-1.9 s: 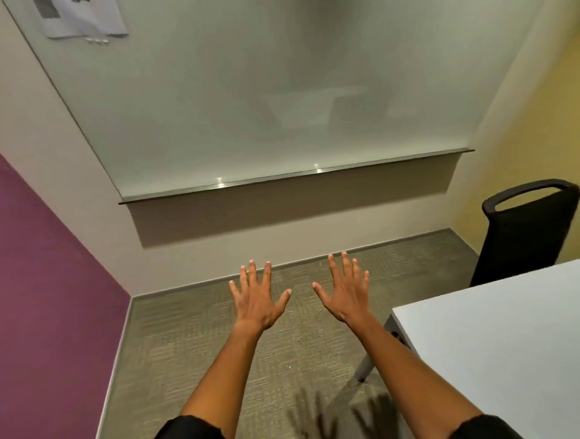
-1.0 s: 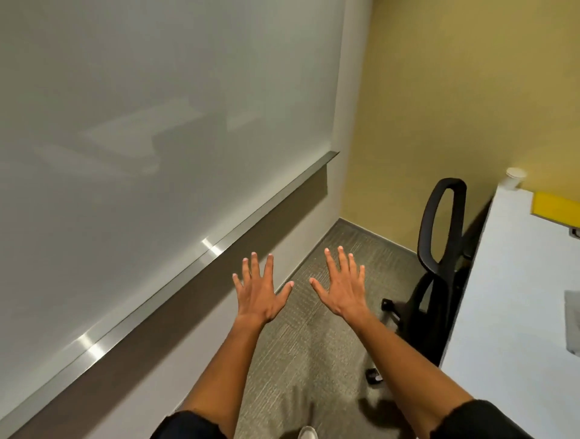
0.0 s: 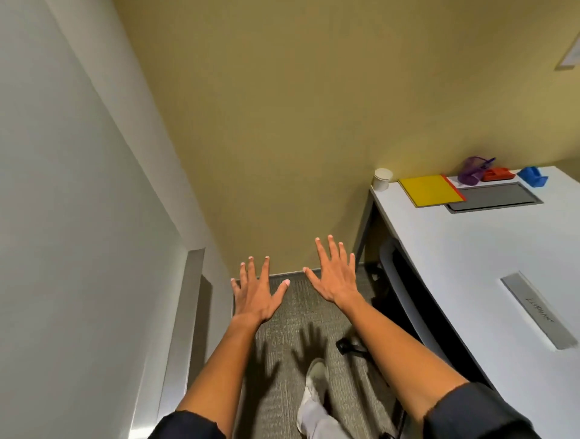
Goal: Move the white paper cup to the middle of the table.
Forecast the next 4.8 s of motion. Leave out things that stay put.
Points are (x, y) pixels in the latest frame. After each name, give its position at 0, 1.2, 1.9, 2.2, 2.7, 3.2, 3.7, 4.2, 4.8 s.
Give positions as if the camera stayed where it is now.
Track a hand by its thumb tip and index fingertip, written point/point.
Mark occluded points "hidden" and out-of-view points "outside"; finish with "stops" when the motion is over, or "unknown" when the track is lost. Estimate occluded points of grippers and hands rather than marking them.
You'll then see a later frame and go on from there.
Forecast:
white paper cup: (383, 177) (383, 177) (383, 177) (382, 176) (388, 178) (393, 174) (398, 164) (400, 156) (441, 187)
white paper cup: (382, 181) (382, 181) (382, 181) (378, 181) (384, 187) (389, 183) (393, 179) stops
left hand: (287, 280)/(265, 257) (375, 176)/(370, 170) (375, 175)/(374, 168) (375, 169)/(375, 169) (383, 174)/(384, 171) (388, 167)/(387, 169) (391, 157)/(389, 164) (390, 151)/(390, 156) (431, 183)/(428, 183)
right hand: (305, 267)/(320, 238) (386, 169)/(407, 165) (388, 172)/(402, 173) (389, 170)/(395, 174) (399, 176)/(399, 177) (403, 173)/(405, 173) (407, 164)/(409, 165) (412, 158)/(412, 157) (455, 189)/(455, 191)

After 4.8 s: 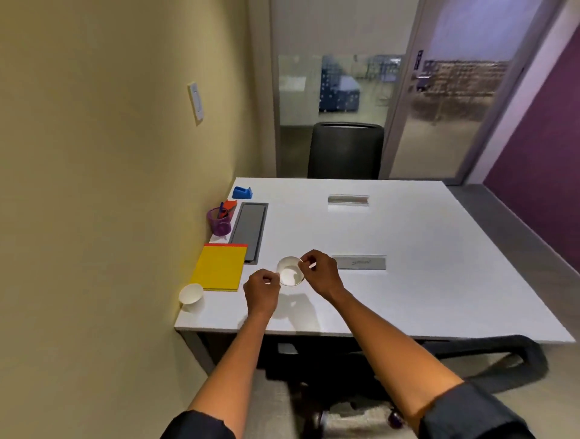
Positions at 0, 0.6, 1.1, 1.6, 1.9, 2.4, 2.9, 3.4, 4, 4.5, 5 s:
white paper cup: (290, 272) (417, 257) (433, 259) (420, 255) stops
left hand: (277, 276)/(279, 281) (407, 261)/(409, 265) (431, 266)/(429, 262) (422, 260)/(417, 257) (422, 260)/(413, 256) (420, 259)/(406, 255) (422, 262)/(404, 256) (395, 266)/(373, 256) (313, 278)/(291, 273) (227, 300)/(217, 303) (195, 308)/(173, 305)
right hand: (303, 263)/(302, 263) (429, 251)/(426, 252) (445, 259)/(440, 258) (430, 252)/(426, 252) (431, 253)/(426, 252) (430, 254)/(425, 252) (440, 256)/(441, 249) (425, 243)/(423, 233) (335, 260)/(334, 254) (249, 284)/(250, 278) (200, 304)/(207, 279)

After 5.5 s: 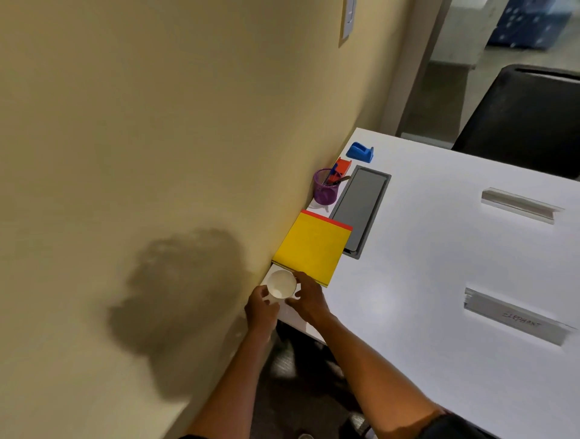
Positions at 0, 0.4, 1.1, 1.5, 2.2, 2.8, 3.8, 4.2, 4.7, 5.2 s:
white paper cup: (282, 285) (344, 283) outside outside outside outside outside outside outside outside
left hand: (277, 304)/(268, 289) (341, 302)/(330, 289) outside outside outside outside outside outside outside outside
right hand: (281, 302)/(291, 276) (345, 302)/(356, 278) outside outside outside outside outside outside outside outside

